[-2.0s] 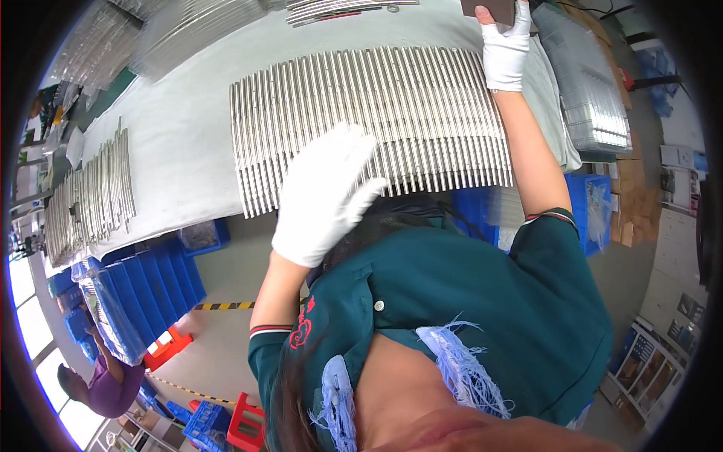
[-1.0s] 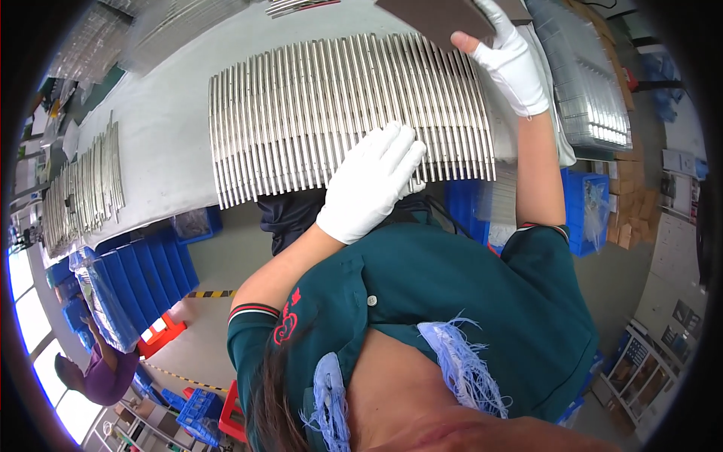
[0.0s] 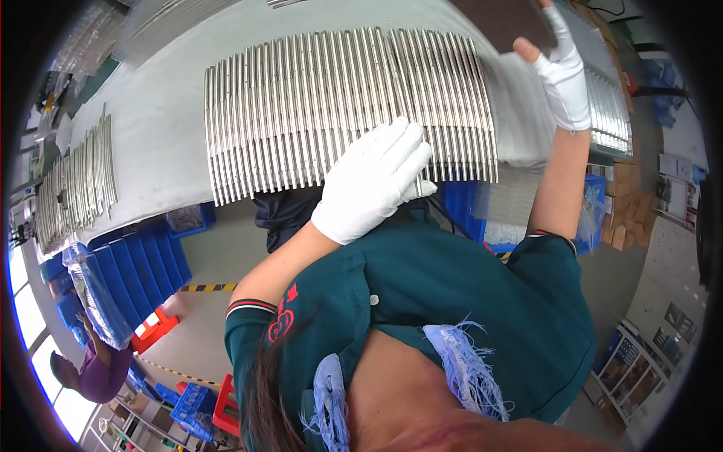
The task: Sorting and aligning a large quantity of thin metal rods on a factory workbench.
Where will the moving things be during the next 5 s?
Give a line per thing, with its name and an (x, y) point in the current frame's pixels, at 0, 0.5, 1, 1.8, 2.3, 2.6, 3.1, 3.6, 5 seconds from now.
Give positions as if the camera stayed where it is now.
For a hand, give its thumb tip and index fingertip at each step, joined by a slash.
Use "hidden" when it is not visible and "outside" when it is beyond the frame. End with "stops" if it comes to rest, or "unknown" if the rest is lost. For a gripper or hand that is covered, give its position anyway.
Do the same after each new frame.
dark brown sanding block: (504, 20) (530, 14) (536, 16) (451, 76) (438, 70) (552, 25) (566, 34) (547, 30) (463, 75)
left hand: (420, 192)/(425, 148) (416, 192)/(427, 137) (437, 185)/(448, 134) (438, 194)/(447, 141) (437, 190)/(443, 139) (437, 193)/(448, 140) (445, 193)/(458, 135) (458, 174)/(475, 138) (469, 191)/(470, 168)
right hand: (516, 41)/outside (520, 10)/outside (524, 13)/(571, 5) (478, 99)/(450, 56) (470, 93)/(445, 48) (541, 32)/(572, 9) (558, 30)/(595, 32) (544, 28)/(580, 23) (489, 94)/(464, 53)

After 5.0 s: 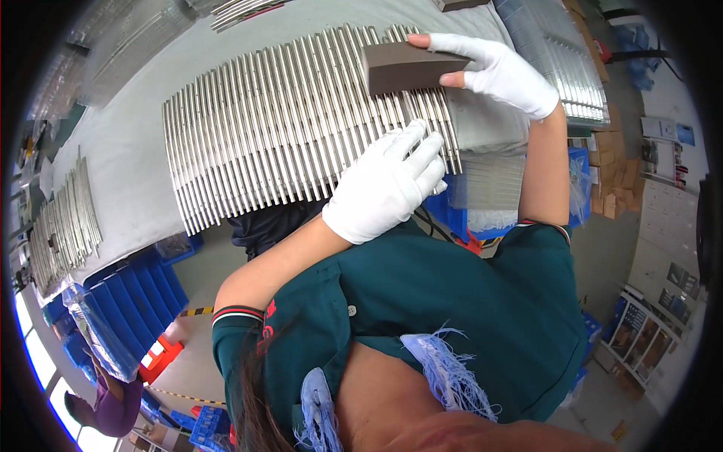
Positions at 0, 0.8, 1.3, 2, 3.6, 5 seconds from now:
dark brown sanding block: (412, 67) (434, 63) (520, 8) (521, 10) (459, 77) outside
left hand: (436, 186)/(433, 163) (439, 190)/(438, 163) (435, 194)/(451, 143) (454, 175)/(465, 129) (448, 193)/(447, 161) (443, 187)/(452, 148)
right hand: (443, 82)/(411, 44) (469, 77)/(437, 38) outside (509, 5)/(558, 2) (484, 97)/(463, 52) (443, 11)/outside

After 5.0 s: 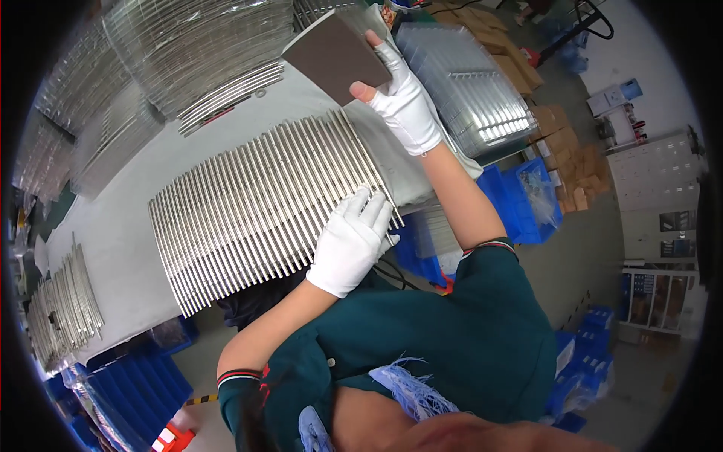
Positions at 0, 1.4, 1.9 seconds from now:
dark brown sanding block: (336, 58) (234, 113) (191, 141)
row of thin metal rods: (271, 203) (264, 207) (244, 220)
left hand: (393, 241)/(390, 205) (375, 239)/(376, 193) (300, 288)/(275, 248)
right hand: (349, 91)/(365, 36) (252, 101)/(243, 91) (205, 124)/(187, 126)

